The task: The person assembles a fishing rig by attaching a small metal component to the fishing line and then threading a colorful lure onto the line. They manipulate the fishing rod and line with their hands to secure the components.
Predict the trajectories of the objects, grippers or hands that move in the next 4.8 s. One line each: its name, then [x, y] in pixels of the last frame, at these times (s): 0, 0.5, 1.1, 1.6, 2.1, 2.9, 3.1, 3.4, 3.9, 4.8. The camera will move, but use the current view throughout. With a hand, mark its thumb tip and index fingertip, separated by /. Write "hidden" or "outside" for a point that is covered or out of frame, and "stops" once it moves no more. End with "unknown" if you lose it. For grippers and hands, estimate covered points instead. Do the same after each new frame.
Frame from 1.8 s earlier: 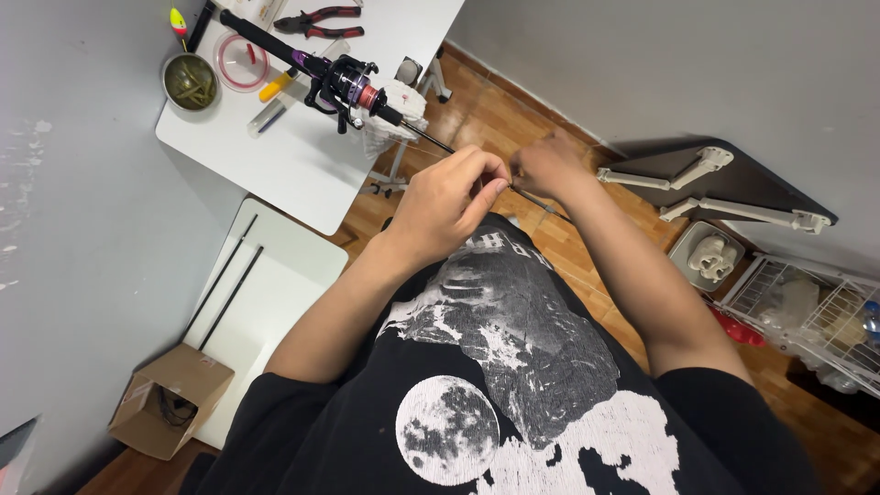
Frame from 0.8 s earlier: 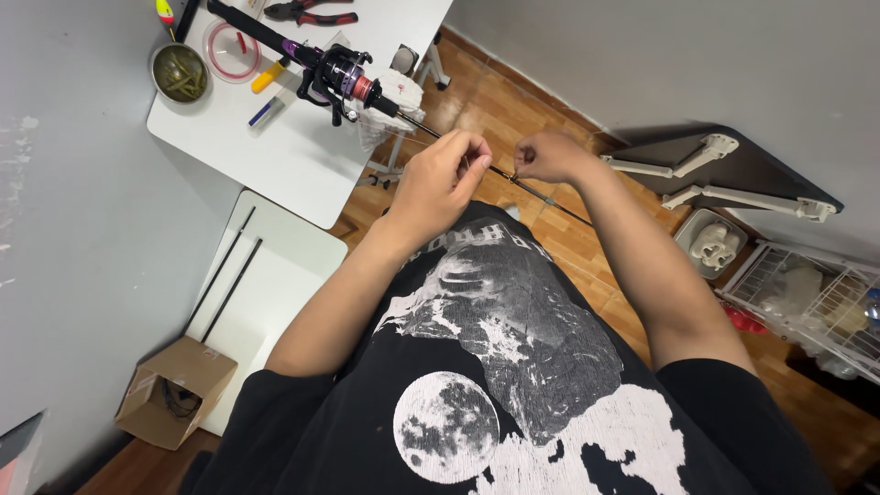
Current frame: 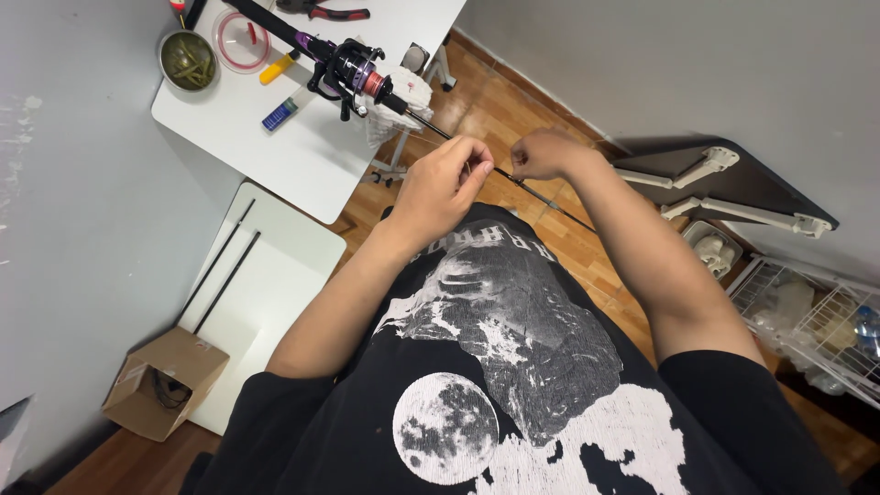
small colorful fishing lure: [518, 155] [515, 164] [532, 159] [543, 188] [542, 191] [528, 192] stops
thin fishing line: [496, 166] [498, 166] [487, 160] [488, 165] [521, 170] [485, 162] [487, 170] [495, 178] stops
left hand: [487, 164]/[483, 161] [489, 166]/[485, 162] [479, 157]/[475, 154] [480, 160]/[476, 155] [515, 168]/[512, 160] [474, 143]/[475, 137] [480, 158]/[478, 157] [491, 164]/[490, 164] [497, 173]/[491, 172] [488, 178]/[487, 178]
right hand: [519, 177]/[523, 169] [518, 178]/[521, 171] [525, 175]/[528, 169] [532, 196]/[536, 177] [544, 205]/[534, 184] [548, 198]/[541, 203] [554, 205]/[547, 210] [570, 212]/[564, 215] [585, 213]/[578, 218] [580, 215]/[573, 218]

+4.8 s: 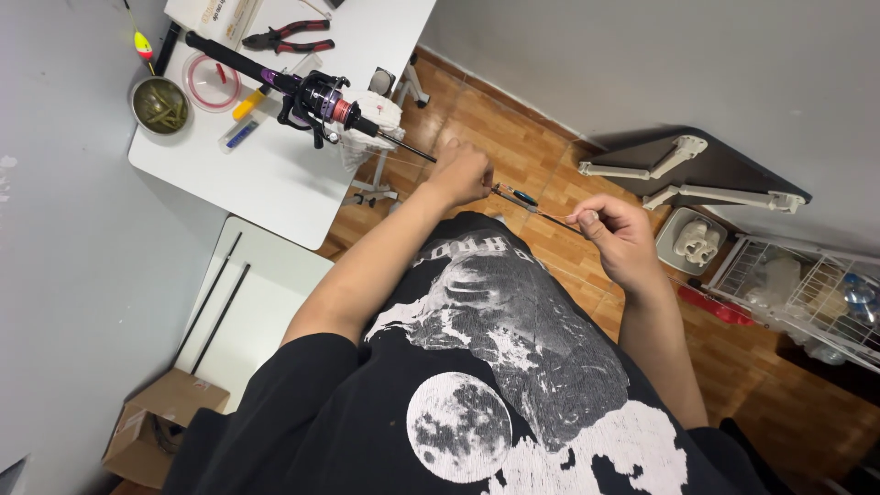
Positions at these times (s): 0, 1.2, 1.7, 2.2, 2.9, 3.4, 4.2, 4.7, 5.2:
right hand: [582, 214]/[574, 217] [575, 215]/[567, 218] [579, 221]/[570, 225] [578, 225]/[570, 229] [565, 224]/[559, 241] [521, 192]/[511, 179] [516, 183]/[517, 188] [512, 188]/[518, 181] [518, 196]/[525, 182]

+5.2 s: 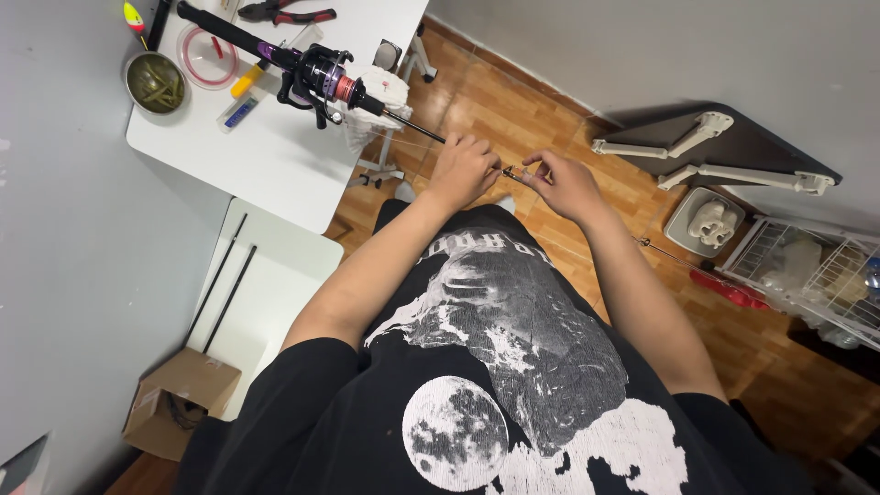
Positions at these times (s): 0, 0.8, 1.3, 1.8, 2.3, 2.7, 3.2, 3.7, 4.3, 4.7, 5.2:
small colorful fishing lure: [528, 172] [528, 173] [525, 172] [530, 173] [528, 172] [524, 173] [530, 186] [525, 192] [528, 201] [525, 215] [546, 220]
thin fishing line: [503, 170] [506, 171] [506, 172] [507, 173] [504, 174] [499, 171] [495, 180] [500, 194] [505, 202] stops
left hand: [500, 173]/[494, 168] [501, 173]/[498, 170] [500, 175]/[499, 170] [500, 178]/[502, 171] [497, 180]/[496, 174] [488, 173]/[487, 167] [483, 188]/[478, 184] [489, 204]/[482, 198] [495, 215]/[492, 204] stops
right hand: [521, 179]/[530, 164] [520, 177]/[528, 162] [517, 179]/[524, 164] [514, 180]/[517, 169] [518, 177]/[520, 172] [510, 180]/[514, 169] [527, 195]/[522, 175] [539, 216]/[517, 181] [542, 201]/[530, 174] [542, 209]/[525, 186] [590, 222]/[610, 185]

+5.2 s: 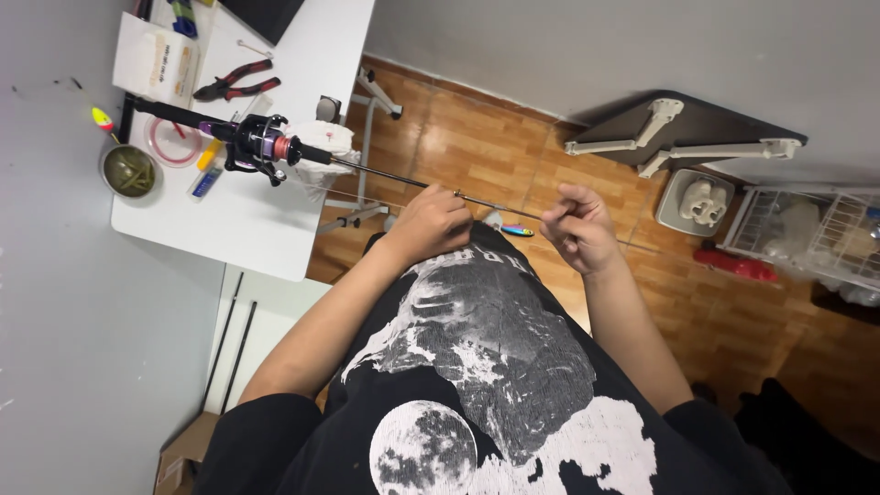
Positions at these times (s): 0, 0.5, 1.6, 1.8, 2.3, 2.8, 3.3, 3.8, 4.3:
small colorful fishing lure: [517, 230] [531, 231] [520, 231] [519, 229] [513, 199] [520, 211] [517, 221] [518, 221] [508, 214]
thin fishing line: [481, 221] [493, 225] [486, 228] [485, 229] [477, 213] [472, 201] [471, 207] stops
left hand: [467, 234]/[460, 226] [477, 236]/[474, 228] [472, 238]/[467, 232] [471, 239]/[465, 236] [468, 235]/[465, 228] [466, 212]/[467, 195] [469, 213]/[460, 212] [472, 218]/[465, 217] [472, 220]/[469, 219]
right hand: [560, 225]/[568, 188] [591, 226]/[606, 201] [574, 218]/[571, 195] [559, 216]/[545, 197] [554, 225]/[523, 210] [566, 225]/[531, 212] [561, 225]/[530, 212] [539, 219]/[526, 202] [515, 211]/[511, 195]

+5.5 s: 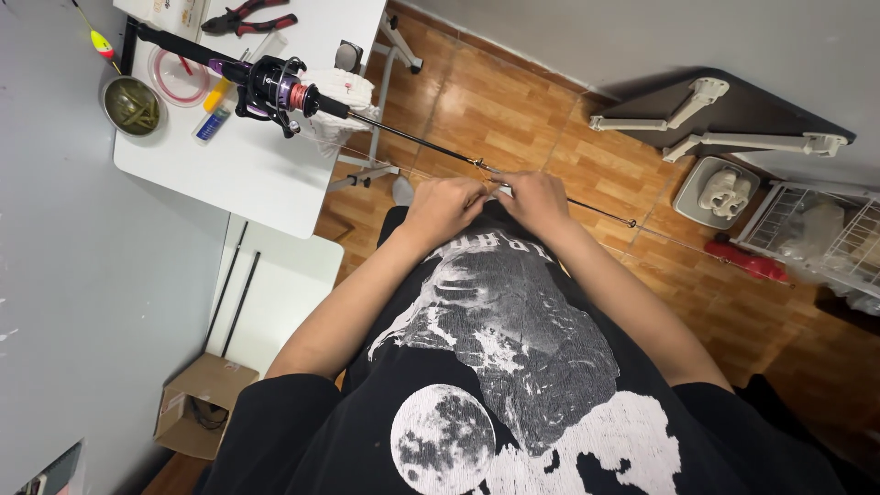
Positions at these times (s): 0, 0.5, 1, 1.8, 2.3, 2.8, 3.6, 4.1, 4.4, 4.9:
small colorful fishing lure: [505, 188] [502, 188] [501, 188] [579, 207] [650, 224] [650, 224] [650, 224] [650, 224] [650, 224] [658, 206]
thin fishing line: [490, 193] [490, 193] [488, 192] [481, 190] [491, 204] [462, 226] [515, 249] [535, 235] [538, 236] [541, 242]
left hand: [485, 200]/[480, 197] [485, 201]/[481, 198] [485, 202]/[484, 198] [468, 186]/[468, 181] [483, 199]/[486, 187] [488, 253]/[519, 219] [501, 260]/[502, 257] [528, 257]/[523, 255] [533, 260]/[530, 258] [537, 264]/[535, 260]
right hand: [494, 196]/[492, 178] [494, 191]/[497, 187] [489, 191]/[494, 187] [503, 208]/[509, 202] [503, 237]/[500, 228] [453, 251]/[448, 236] [579, 248]/[572, 243] [595, 228]/[620, 219] [598, 209]/[617, 205] [603, 211]/[607, 209]

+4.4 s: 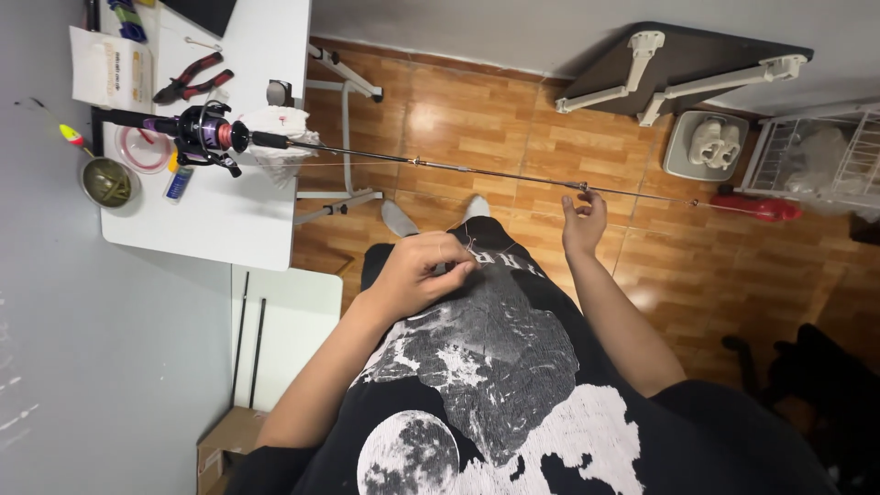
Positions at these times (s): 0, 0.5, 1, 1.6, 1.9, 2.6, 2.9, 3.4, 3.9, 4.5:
thin fishing line: [472, 245] [476, 250] [478, 250] [478, 250] [479, 249] [479, 249] [490, 238] [498, 213] [499, 223] [503, 229]
left hand: [470, 269]/[468, 268] [476, 272]/[474, 269] [477, 273]/[478, 269] [477, 272]/[478, 266] [477, 270]/[478, 266] [476, 271]/[479, 266] [485, 246]/[485, 242] [497, 220]/[495, 220] [496, 233]/[494, 228] [501, 237]/[498, 231]
right hand: [566, 197]/[585, 189] [570, 199]/[574, 196] [579, 204]/[582, 199] [577, 197]/[580, 195] [575, 195]/[579, 199] [571, 181]/[581, 181] [573, 178]/[583, 177] [576, 172]/[586, 175] [568, 172]/[580, 176] [573, 166]/[587, 178]

